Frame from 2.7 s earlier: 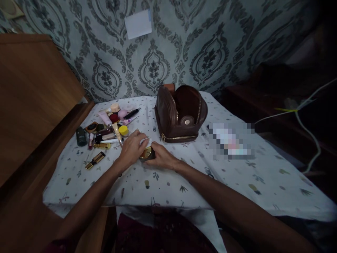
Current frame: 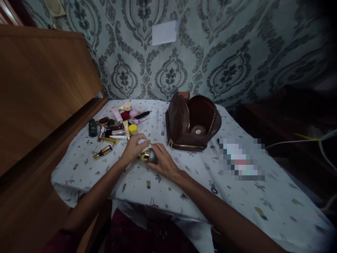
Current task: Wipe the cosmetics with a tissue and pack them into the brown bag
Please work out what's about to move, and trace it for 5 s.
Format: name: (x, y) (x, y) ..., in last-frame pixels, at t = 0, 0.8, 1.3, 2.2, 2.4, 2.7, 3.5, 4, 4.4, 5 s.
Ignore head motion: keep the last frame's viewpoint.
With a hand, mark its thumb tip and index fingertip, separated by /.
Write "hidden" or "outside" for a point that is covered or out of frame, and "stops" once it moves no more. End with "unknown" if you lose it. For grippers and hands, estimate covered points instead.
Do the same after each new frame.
frosted bottle with gold cap: (148, 155) (153, 148) (151, 152) (150, 153) (148, 153) (151, 154) (147, 153) (151, 150) (153, 149) (151, 148)
white tissue: (143, 143) (143, 147) (143, 148) (139, 157) (138, 155) (139, 149) (137, 156) (142, 141) (148, 152) (145, 147)
left hand: (150, 140)/(147, 143) (155, 153)/(148, 145) (150, 159)/(146, 150) (141, 147)/(143, 153) (141, 145)/(142, 149) (145, 145)/(145, 148) (139, 149)/(143, 149) (144, 136)/(146, 136) (148, 156)/(153, 142) (146, 143)/(147, 144)
right hand: (146, 162)/(145, 146) (148, 156)/(152, 144) (145, 161)/(146, 142) (147, 162)/(148, 146) (147, 164)/(149, 147) (146, 166)/(148, 150) (149, 160)/(148, 145) (150, 158)/(148, 144) (151, 154)/(151, 143) (151, 156)/(150, 141)

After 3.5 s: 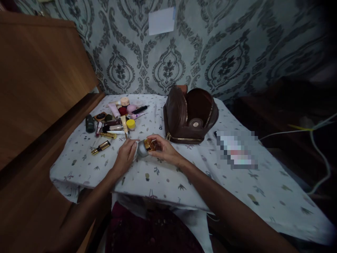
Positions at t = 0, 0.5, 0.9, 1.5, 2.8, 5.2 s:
frosted bottle with gold cap: (146, 147) (150, 144) (152, 143) (149, 141) (148, 144) (151, 150)
white tissue: (135, 150) (140, 135) (147, 145) (143, 141) (141, 141) (142, 155)
left hand: (137, 143)/(141, 143) (142, 130)/(144, 130) (147, 149)/(151, 135) (144, 137)/(145, 138) (144, 138)/(140, 143) (143, 157)/(145, 148)
right hand: (148, 153)/(147, 139) (148, 151)/(146, 138) (150, 148)/(149, 137) (150, 149)/(148, 135) (148, 150)/(148, 136) (152, 157)/(148, 151)

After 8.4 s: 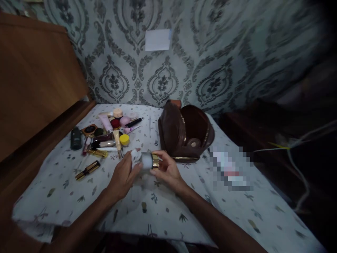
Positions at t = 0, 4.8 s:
left hand: (141, 161)/(140, 152) (144, 157)/(138, 164)
right hand: (149, 172)/(152, 155) (186, 140)/(180, 128)

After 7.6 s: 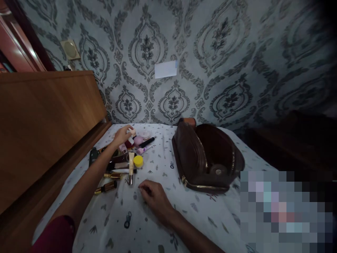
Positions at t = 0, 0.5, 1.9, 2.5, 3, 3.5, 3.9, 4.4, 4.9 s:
white tissue: (132, 136) hidden (145, 204) (145, 197) (145, 198) (145, 199) (144, 200) (147, 204) (148, 202)
round pink compact: (146, 135) (148, 135) (156, 202) (154, 205) (154, 203) (160, 208) (153, 209) (158, 209) (156, 214)
left hand: (131, 134)/(133, 130) (147, 140)/(148, 134) (141, 191)/(146, 188) (148, 192)/(147, 196) (154, 217)/(156, 203) (164, 201)/(162, 197) (148, 193)/(144, 193) (152, 198)/(151, 191) (151, 186)/(151, 190)
right hand: (142, 189)/(138, 192) (144, 192)/(138, 190) (149, 213)/(151, 186) (150, 217)/(155, 179) (156, 221)/(156, 178) (152, 223)/(162, 175) (147, 227)/(149, 190) (152, 227)/(150, 195) (148, 239)/(149, 194)

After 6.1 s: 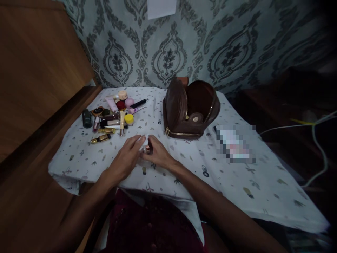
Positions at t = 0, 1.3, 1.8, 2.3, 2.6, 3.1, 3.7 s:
round pink compact: (148, 146) (149, 142) (148, 142) (152, 141) (155, 142) (154, 141) (157, 140)
left hand: (139, 151)/(147, 138) (139, 144)/(143, 137) (138, 144)/(143, 133) (142, 147)/(146, 137) (143, 149)/(148, 144) (143, 146)/(147, 136) (147, 144)/(151, 132)
right hand: (140, 152)/(144, 146) (147, 143)/(146, 137) (147, 143)/(149, 137) (149, 145)/(148, 139) (152, 146)/(150, 142) (149, 146)/(150, 137) (153, 138)/(155, 134)

